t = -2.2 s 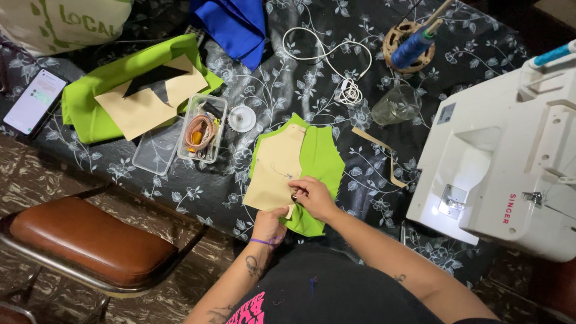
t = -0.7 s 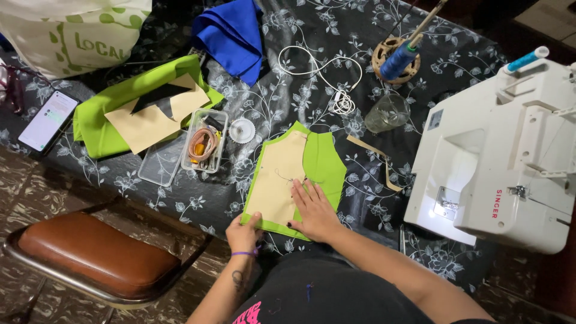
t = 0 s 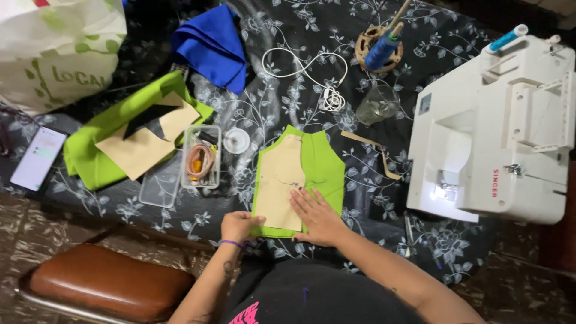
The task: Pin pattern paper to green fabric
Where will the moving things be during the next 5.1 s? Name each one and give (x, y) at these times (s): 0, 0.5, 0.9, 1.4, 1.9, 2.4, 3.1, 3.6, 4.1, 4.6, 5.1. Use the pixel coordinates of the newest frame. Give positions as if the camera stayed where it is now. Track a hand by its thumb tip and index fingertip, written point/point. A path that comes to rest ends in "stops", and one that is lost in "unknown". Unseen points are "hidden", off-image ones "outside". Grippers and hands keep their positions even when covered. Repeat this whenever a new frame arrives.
round white pin wheel: (236, 140) (236, 140) (244, 142) (258, 149) (266, 180) (240, 193) (234, 198) stops
left hand: (262, 218)/(255, 218) (220, 178)/(218, 175) (241, 140)/(249, 128) (261, 146)/(256, 142) (269, 176)/(263, 172) (243, 189)/(234, 190) (259, 223)/(248, 216) (272, 224)/(263, 225) (273, 224)/(266, 227) (267, 223)/(262, 223) (266, 220)/(266, 223)
right hand: (292, 243)/(290, 201) (287, 235)/(294, 200) (295, 237)/(301, 215) (305, 228)/(307, 215) (282, 195)/(284, 189) (306, 204)/(305, 203) (287, 221)/(289, 221) (285, 221)/(289, 223) (285, 221)/(289, 223) (285, 223)/(284, 223) (283, 222)/(282, 223)

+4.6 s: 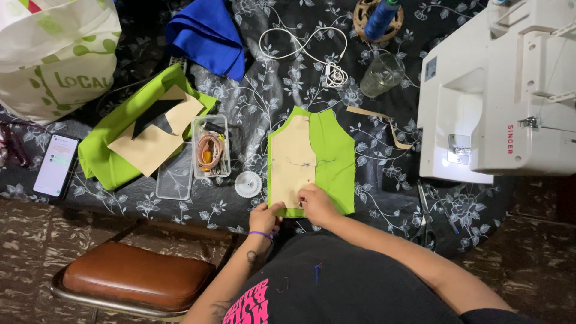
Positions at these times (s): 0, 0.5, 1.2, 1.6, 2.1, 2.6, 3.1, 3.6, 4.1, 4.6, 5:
left hand: (283, 204)/(278, 206) (282, 202)/(283, 205) (281, 200)/(282, 203) (281, 203)/(281, 202) (275, 206)/(272, 207) (274, 207)/(271, 208) (269, 202)/(267, 187) (287, 201)/(289, 178) (283, 193)/(287, 178) stops
right hand: (301, 202)/(300, 202) (299, 202)/(298, 203) (298, 202)/(298, 202) (296, 203)/(296, 204) (299, 210)/(299, 206) (301, 211)/(296, 208) (303, 202)/(298, 178) (299, 197)/(301, 171) (293, 151)/(291, 118) (293, 151)/(292, 119) (307, 161)/(314, 127)

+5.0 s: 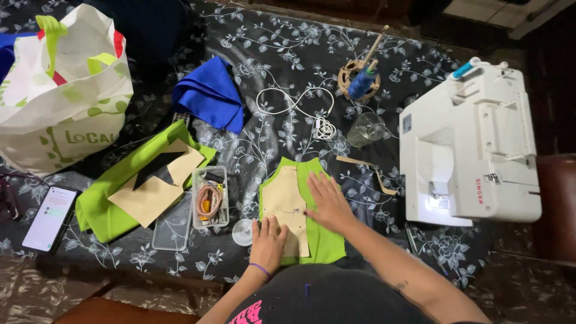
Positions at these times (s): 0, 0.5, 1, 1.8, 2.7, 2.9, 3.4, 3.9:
cut green fabric piece: (317, 229) (317, 229) (317, 229) (326, 223) (288, 213) (286, 224) (285, 221) (280, 218)
left hand: (280, 239)/(283, 226) (284, 242)/(284, 225) (285, 253)/(290, 232) (287, 273)/(295, 252) (275, 246)/(274, 248) (283, 254)/(276, 251) stops
right hand: (302, 210)/(307, 178) (316, 239)/(331, 204) (334, 257)/(344, 225) (338, 250)/(331, 245) (288, 240)/(277, 238) (290, 199)/(282, 196) (291, 191)/(287, 196) (274, 194)/(275, 193)

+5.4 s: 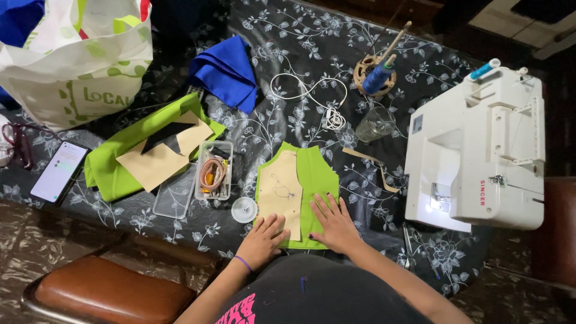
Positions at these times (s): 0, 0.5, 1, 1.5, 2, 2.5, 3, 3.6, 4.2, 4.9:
cut green fabric piece: (314, 187) (314, 187) (314, 187) (318, 200) (317, 194) (327, 184) (325, 182) (330, 183) (328, 182) (322, 184)
beige bodice pattern paper: (280, 192) (280, 192) (280, 192) (283, 200) (281, 201) (290, 195) (305, 193) (311, 199) (309, 196) (320, 208)
left hand: (279, 251)/(289, 231) (278, 246)/(285, 228) (250, 227)/(249, 211) (279, 171)/(284, 154) (286, 151)/(296, 148) (289, 150)/(286, 148) (285, 151)/(279, 143) (274, 174)/(272, 159) (261, 174)/(259, 166) (270, 194)/(271, 179)
right hand: (307, 234)/(310, 202) (310, 239)/(313, 205) (321, 232)/(334, 206) (309, 253)/(308, 255) (313, 241)/(323, 248) (331, 222)/(335, 223) (335, 223)/(375, 205) (365, 218)/(371, 208) (365, 214)/(368, 208) (348, 231)/(357, 221)

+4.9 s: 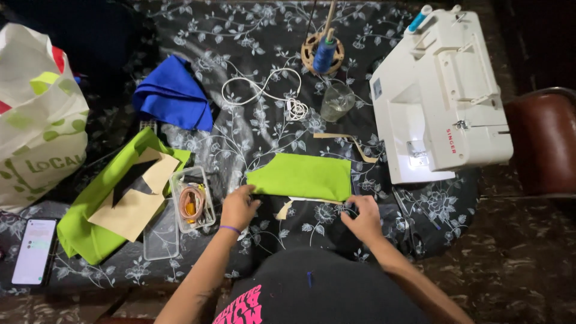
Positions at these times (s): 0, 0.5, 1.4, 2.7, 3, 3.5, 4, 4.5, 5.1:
cut green fabric piece: (303, 177) (305, 178) (306, 180) (304, 157) (304, 157) (304, 157) (310, 169) (312, 174) (311, 175)
beige bodice pattern paper: (311, 200) (313, 202) (317, 205) (284, 187) (284, 187) (284, 187) (290, 194) stops
left hand: (257, 202)/(254, 188) (259, 193)/(249, 190) (267, 217)/(261, 177) (293, 226)/(303, 207) (291, 227)/(304, 209) (286, 219)/(286, 196) (278, 213)/(278, 208) (308, 233)/(274, 204) (294, 233)/(265, 192)
right hand: (343, 213)/(348, 201) (344, 191)/(346, 189) (343, 199)/(341, 193) (312, 193)/(312, 190) (312, 190)/(312, 192) (298, 183)/(297, 180) (320, 219)/(318, 217) (323, 214)/(323, 212) (320, 211)/(324, 212)

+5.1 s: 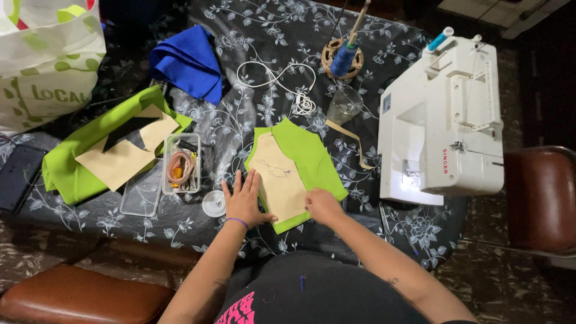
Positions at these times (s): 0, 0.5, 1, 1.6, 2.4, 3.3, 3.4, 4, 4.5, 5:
cut green fabric piece: (306, 165) (307, 178) (289, 160) stops
beige bodice pattern paper: (277, 178) (273, 184) (263, 176) stops
left hand: (275, 221)/(257, 174) (252, 223)/(254, 172) (254, 225)/(255, 204) (257, 226)/(255, 204) (252, 220)/(251, 203) (253, 222)/(250, 202) (252, 222)/(250, 200) (231, 158)/(226, 144) (127, 170)/(92, 175) (97, 164)/(92, 168)
right hand: (307, 208)/(310, 210) (344, 175)/(343, 172) (265, 184)/(261, 183) (264, 164)/(261, 167) (288, 144)/(283, 146) (302, 144)/(298, 148) (310, 142)/(307, 147) (294, 181)/(307, 171) (283, 202)/(300, 183) (293, 188)/(295, 181)

